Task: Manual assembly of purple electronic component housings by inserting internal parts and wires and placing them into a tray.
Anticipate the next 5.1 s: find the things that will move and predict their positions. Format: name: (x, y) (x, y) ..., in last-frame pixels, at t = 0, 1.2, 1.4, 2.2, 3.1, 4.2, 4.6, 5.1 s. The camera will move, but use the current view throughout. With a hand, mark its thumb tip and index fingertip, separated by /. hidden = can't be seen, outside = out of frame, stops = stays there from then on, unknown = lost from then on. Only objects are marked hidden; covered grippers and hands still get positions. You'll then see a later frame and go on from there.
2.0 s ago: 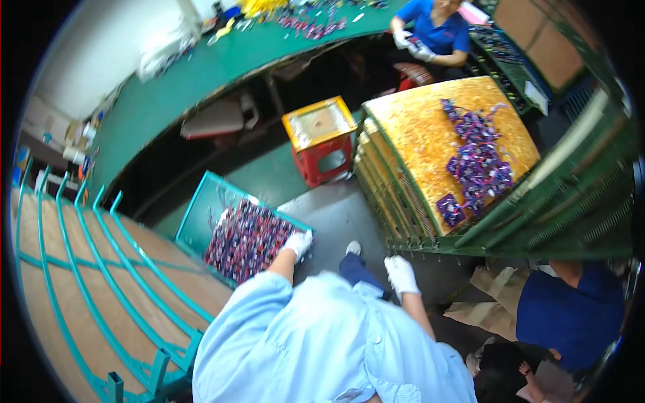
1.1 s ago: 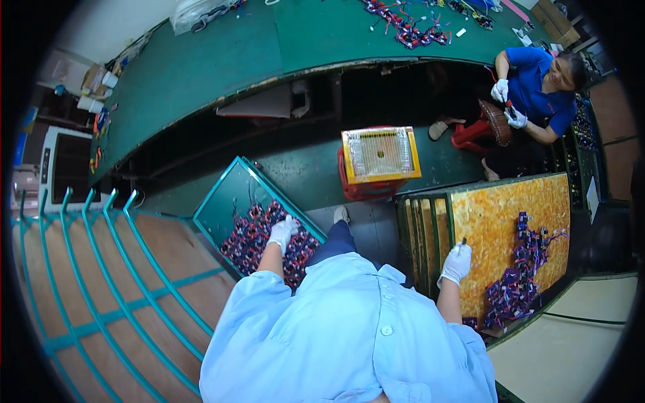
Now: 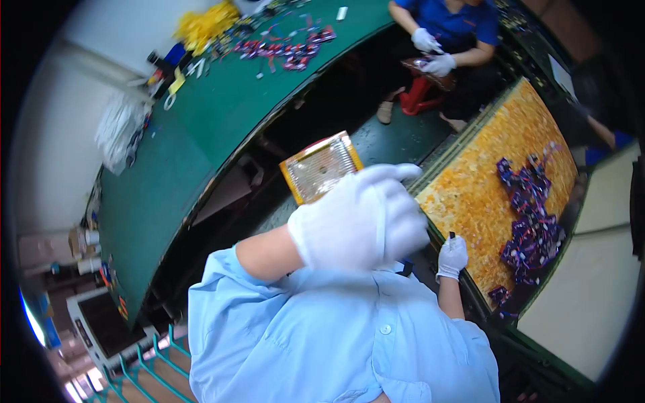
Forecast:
purple circuit board with wires: hidden hidden (513, 256) (513, 256) (475, 219) (371, 193) (371, 177) (386, 151)
small wooden-handled brush: (453, 239) (437, 247) (435, 249) hidden hidden (348, 179) hidden hidden
left hand: (393, 241)/(398, 229) (619, 234)/(623, 216) (600, 237)/(597, 230) (496, 241)/(499, 235) (507, 220)/(495, 229) (392, 193)/(386, 202) (384, 165)/(387, 173) (402, 150)/(400, 153)
right hand: (450, 238)/(452, 240) (437, 245)/(440, 246) (432, 245)/(435, 246) (362, 270)/(354, 271) (340, 245)/(340, 240) (371, 203)/(364, 183) (371, 190)/(392, 189) (371, 154)/(401, 170)

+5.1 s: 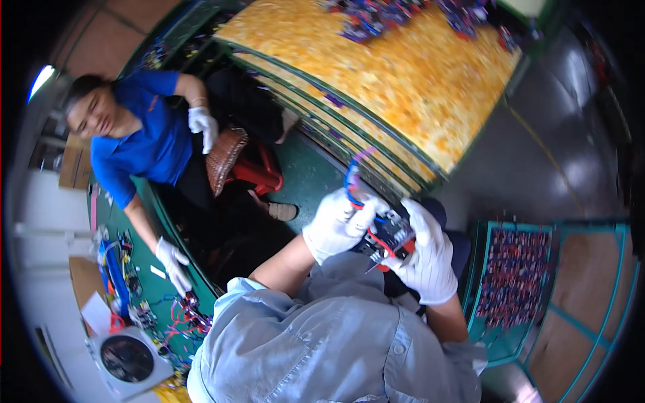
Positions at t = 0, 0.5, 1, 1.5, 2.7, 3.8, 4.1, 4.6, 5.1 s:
purple circuit board with wires: (386, 238) (398, 264) (404, 267) (420, 273) (458, 289) (444, 269) (455, 294) (454, 278) (480, 285)
left hand: (378, 209)/(380, 210) (411, 241)/(413, 238) (427, 240)/(410, 231) (434, 264)/(411, 245) (459, 245)/(459, 268) (451, 230)/(461, 233) (460, 239)/(464, 256) (465, 248)/(467, 247) (463, 312)/(503, 262)
right hand: (386, 258)/(415, 211) (422, 240)/(431, 213) (419, 254)/(428, 226) (432, 261)/(427, 254) (489, 278)/(482, 259) (415, 284)/(464, 251) (464, 293)/(460, 262) (462, 273)/(463, 257) (497, 294)/(488, 255)

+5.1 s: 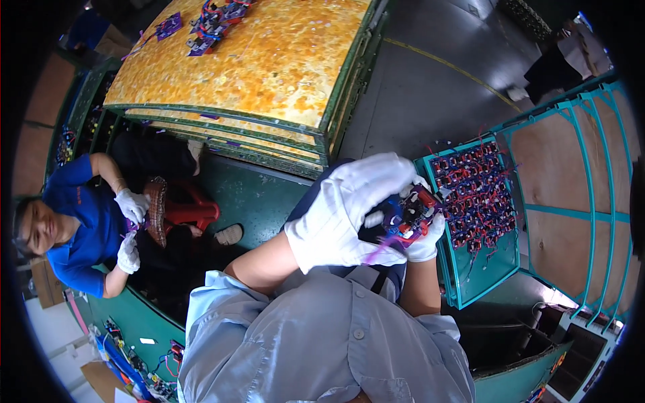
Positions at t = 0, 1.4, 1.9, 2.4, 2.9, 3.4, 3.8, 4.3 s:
purple circuit board with wires: (409, 215) (394, 214) (404, 217) (398, 228) (411, 198) (404, 190) (395, 193) (397, 195)
small wooden-handled brush: hidden hidden hidden (448, 242) (445, 228) stops
left hand: (394, 253)/(409, 178) (370, 180)/(409, 191) (370, 207)/(374, 195) (363, 211)/(372, 191) (374, 191)/(391, 168) (381, 195)/(384, 162) (366, 192)/(368, 164) (365, 196)/(366, 163)
right hand: (441, 213)/(412, 179) (417, 233)/(428, 189) (396, 224)/(426, 200) (430, 221)/(427, 200) (421, 219)/(415, 193) (393, 227)/(411, 190) (367, 237)/(404, 189) (420, 218)/(416, 194)

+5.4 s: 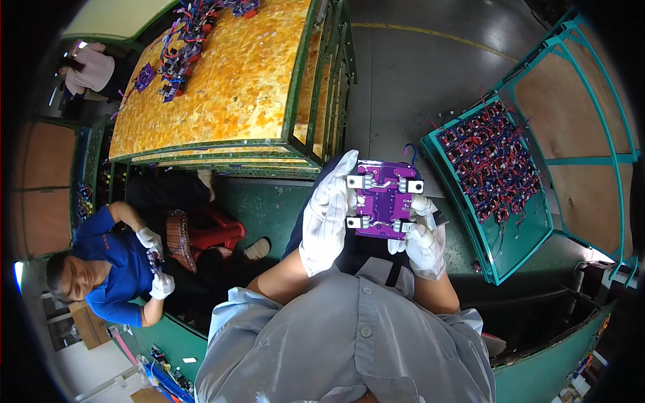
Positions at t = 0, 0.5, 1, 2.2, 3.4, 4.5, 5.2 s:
purple circuit board with wires: (384, 199) (385, 239) (438, 237) (483, 223) hidden hidden hidden
purple circuit board with wires: (245, 7) hidden hidden hidden (303, 95) (383, 226) (383, 218)
small wooden-handled brush: (430, 222) (427, 213) (476, 239) hidden hidden hidden hidden
left hand: (338, 190)/(349, 162) (376, 208)/(386, 201) (397, 196)/(402, 167) (242, 131)/(231, 115) (282, 84)/(291, 87) (356, 211)/(371, 188) (350, 197)/(362, 181)
right hand: (415, 227)/(400, 195) (434, 213)/(405, 192) (463, 234)/(465, 230) (476, 234)/(478, 229) (448, 191)/(446, 184) (437, 198)/(370, 199) (411, 214)/(382, 182)

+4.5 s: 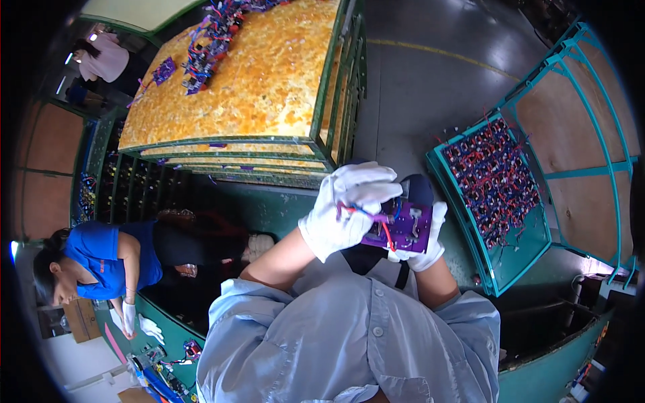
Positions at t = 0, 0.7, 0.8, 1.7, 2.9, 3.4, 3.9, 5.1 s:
purple circuit board with wires: (400, 225) (400, 219) (400, 220) (400, 215) (381, 206) (394, 238) (407, 214) (412, 214)
left hand: (380, 208)/(392, 188) (368, 200)/(380, 184) (367, 205)/(379, 190) (374, 211)/(382, 206) (387, 176)/(394, 182) (399, 215)/(420, 198) (384, 181)/(390, 172) (400, 179)/(392, 186)
right hand: (446, 202)/(385, 203) (425, 214)/(396, 187) (417, 233)/(403, 183) (404, 228)/(407, 187) (387, 231)/(397, 194) (392, 222)/(391, 216) (411, 213)/(418, 212) (419, 220)/(425, 229)

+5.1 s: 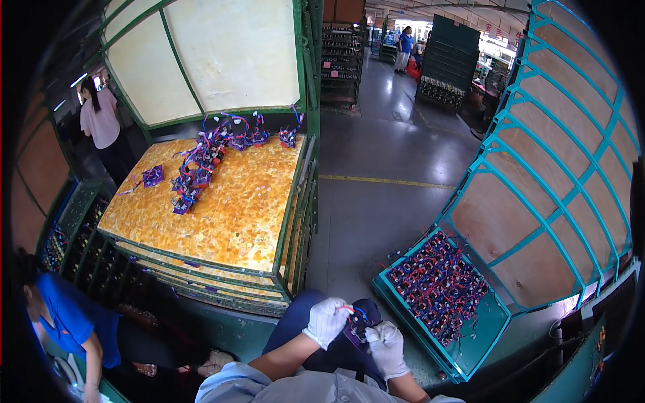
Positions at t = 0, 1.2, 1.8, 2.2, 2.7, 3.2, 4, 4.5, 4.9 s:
purple circuit board with wires: (360, 328) (361, 322) (343, 343) (331, 333) (353, 322) (350, 330) (365, 331) (362, 330) (359, 332)
small wooden-handled brush: hidden (398, 336) (371, 306) (355, 288) hidden hidden hidden hidden (383, 338)
left hand: (346, 302)/(341, 309) (350, 320)/(366, 315) (348, 322)/(356, 339) (337, 317)/(342, 311) (338, 302)/(349, 300) (334, 300)/(333, 284) (344, 328)/(341, 330) (352, 341)/(354, 291) (350, 357)/(357, 315)
right hand: (366, 332)/(373, 339) (401, 323)/(394, 319) (363, 313)/(366, 307) (352, 315)/(356, 301) (337, 339)/(362, 305) (350, 353)/(360, 299) (380, 321)/(367, 316) (392, 314)/(356, 312) (369, 338)/(363, 310)

